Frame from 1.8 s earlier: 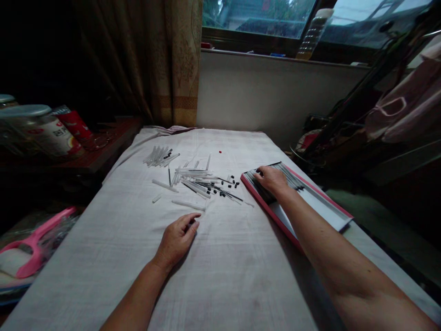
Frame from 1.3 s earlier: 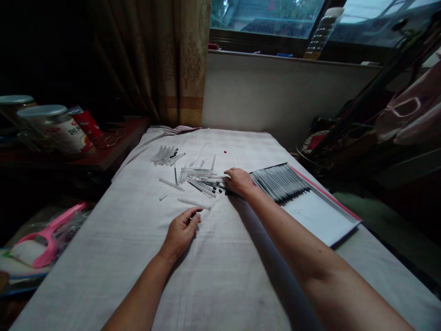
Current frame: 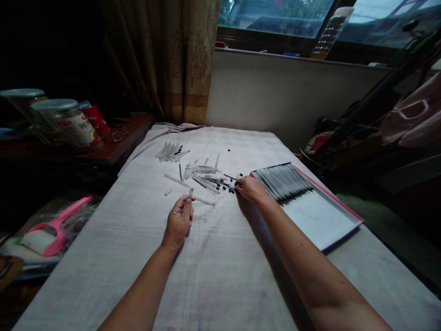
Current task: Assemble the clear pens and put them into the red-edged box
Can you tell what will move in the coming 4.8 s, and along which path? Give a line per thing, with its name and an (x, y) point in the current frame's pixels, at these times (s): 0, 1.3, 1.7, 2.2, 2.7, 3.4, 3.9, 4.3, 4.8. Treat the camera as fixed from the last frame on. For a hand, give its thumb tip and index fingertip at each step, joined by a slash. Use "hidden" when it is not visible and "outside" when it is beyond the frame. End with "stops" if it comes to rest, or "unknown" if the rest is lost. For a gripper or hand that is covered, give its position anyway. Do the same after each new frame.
clear pen barrel: (190, 197) (208, 205) (202, 204) (206, 206) (213, 209) (215, 214) stops
black ink refill: (229, 185) (219, 197) hidden hidden hidden hidden hidden hidden hidden
small black end plug: hidden hidden hidden (235, 188) (223, 208) (224, 214) stops
left hand: (192, 199)/(194, 202) (204, 213)/(208, 203) (201, 210)/(202, 203) (202, 212)/(204, 206) (208, 215)/(210, 208) (210, 218)/(213, 213) stops
right hand: (236, 186)/(235, 186) (224, 194)/(220, 195) (236, 192)/(232, 191) (234, 190)/(232, 188) (224, 210)/(222, 206) (225, 211)/(222, 218) (224, 215)/(222, 214) stops

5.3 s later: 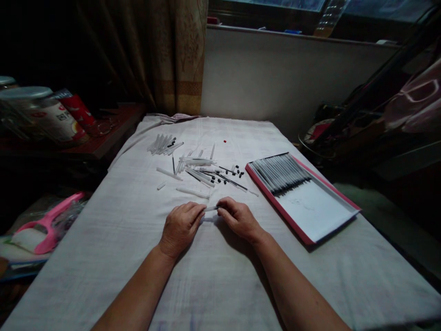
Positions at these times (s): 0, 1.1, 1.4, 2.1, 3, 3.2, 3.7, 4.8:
clear pen barrel: (209, 209) (199, 190) (177, 205) (183, 196) (212, 209) (212, 211) (212, 212) (282, 157)
clear pen cap: hidden hidden hidden (213, 169) (225, 200) (222, 203) (220, 207) hidden
left hand: (203, 213)/(206, 208) (184, 195)/(176, 185) (169, 191)/(175, 193) (186, 195)/(185, 192) (211, 219)/(212, 210) (210, 220)/(212, 210) (209, 221)/(214, 214) (209, 213)/(208, 206)
right hand: (219, 211)/(216, 209) (223, 191)/(219, 198) (202, 197)/(202, 206) (213, 172)/(212, 171) (225, 198)/(228, 197) (223, 201)/(225, 199) (219, 207)/(218, 207) (278, 156)/(277, 158)

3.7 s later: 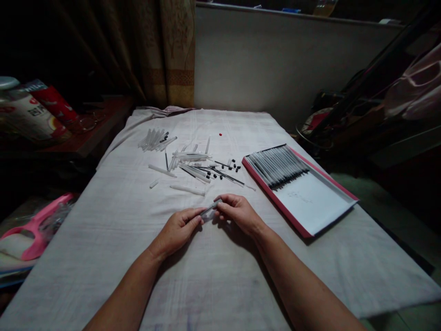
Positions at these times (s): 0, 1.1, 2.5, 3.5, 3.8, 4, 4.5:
clear pen barrel: (207, 210) (279, 149) hidden hidden hidden hidden hidden
clear pen barrel: hidden hidden (204, 156) (183, 191) (191, 196) (194, 198) (195, 200)
black ink refill: hidden hidden hidden (223, 176) (221, 178) (216, 185) (212, 192)
left hand: (205, 219)/(210, 212) (203, 211)/(203, 203) (188, 197)/(193, 194) (187, 195)/(191, 192) (193, 205)/(192, 193) (193, 206)/(196, 196) (191, 208)/(197, 196)
right hand: (214, 204)/(214, 204) (276, 148)/(274, 150) (211, 156)/(211, 157) (235, 181)/(236, 180) (227, 178)/(223, 179) (222, 184)/(217, 186) (219, 189)/(216, 192)

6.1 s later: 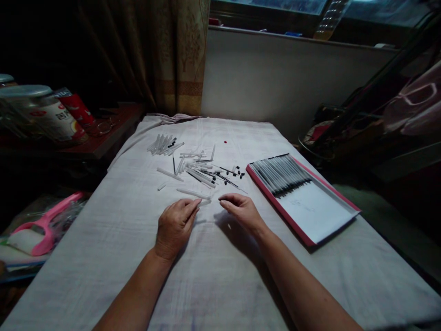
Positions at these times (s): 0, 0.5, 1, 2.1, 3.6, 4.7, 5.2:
clear pen barrel: (203, 202) (209, 208) (210, 210) (210, 210) (179, 204) (210, 208) (210, 210)
small black end plug: (220, 199) (217, 206) (218, 209) (218, 209) (190, 221) hidden hidden
left hand: (197, 209)/(202, 200) (202, 214)/(207, 205) (203, 215)/(209, 207) (203, 215)/(209, 207) (177, 192)/(179, 193) (205, 215)/(210, 206) (206, 217)/(211, 211)
right hand: (220, 201)/(218, 200) (218, 209)/(214, 207) (220, 210)/(217, 210) (219, 212)/(216, 211) (234, 169)/(229, 167) (222, 197)/(223, 198) (217, 205)/(219, 206)

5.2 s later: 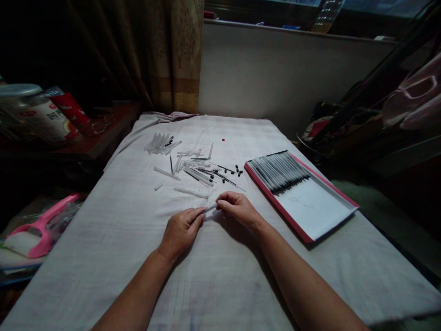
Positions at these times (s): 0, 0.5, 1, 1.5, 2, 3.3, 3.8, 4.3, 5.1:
clear pen barrel: (207, 210) (211, 201) (307, 154) (275, 167) hidden hidden hidden hidden hidden
clear pen cap: (216, 204) (222, 195) hidden hidden hidden hidden hidden hidden hidden
clear pen barrel: hidden hidden hidden hidden hidden (183, 194) (175, 189) (169, 188) (170, 188)
bunch of loose pen parts: (196, 168) (196, 168) (196, 168) (196, 168) (196, 168) (196, 168) (189, 167) (191, 178) (199, 182)
left hand: (204, 216)/(209, 210) (203, 212)/(204, 202) (198, 207)/(196, 194) (198, 206)/(196, 194) (195, 201)/(194, 193) (183, 197)/(184, 195) (174, 193)/(178, 193) (170, 191)/(174, 192) (171, 192)/(175, 191)
right hand: (215, 204)/(217, 205) (225, 194)/(226, 191) (309, 141)/(308, 145) (267, 153)/(269, 155) (247, 152)/(246, 152) (201, 156)/(200, 150) (176, 159)/(178, 157) (178, 166)/(181, 167) (209, 160)/(209, 158)

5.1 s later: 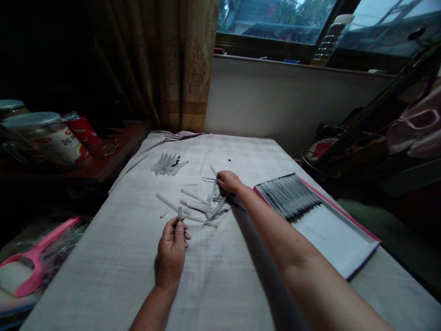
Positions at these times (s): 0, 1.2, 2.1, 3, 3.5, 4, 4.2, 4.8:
clear pen barrel: (180, 217) (205, 232) (199, 231) (218, 238) (218, 239) stops
black ink refill: (212, 179) (235, 234) hidden hidden hidden hidden hidden hidden
small black end plug: hidden hidden (234, 208) (230, 239) (234, 235) (230, 237) (229, 236) (228, 241)
left hand: (182, 222)/(184, 219) (203, 236)/(206, 229) (196, 238)/(200, 230) (210, 244)/(216, 234) stops
right hand: (217, 181)/(217, 179) (257, 230)/(243, 231) (234, 209)/(235, 209) (230, 244)/(228, 236) (232, 237)/(230, 233) (230, 240)/(229, 236) (230, 240)/(227, 235) (230, 239)/(227, 245)

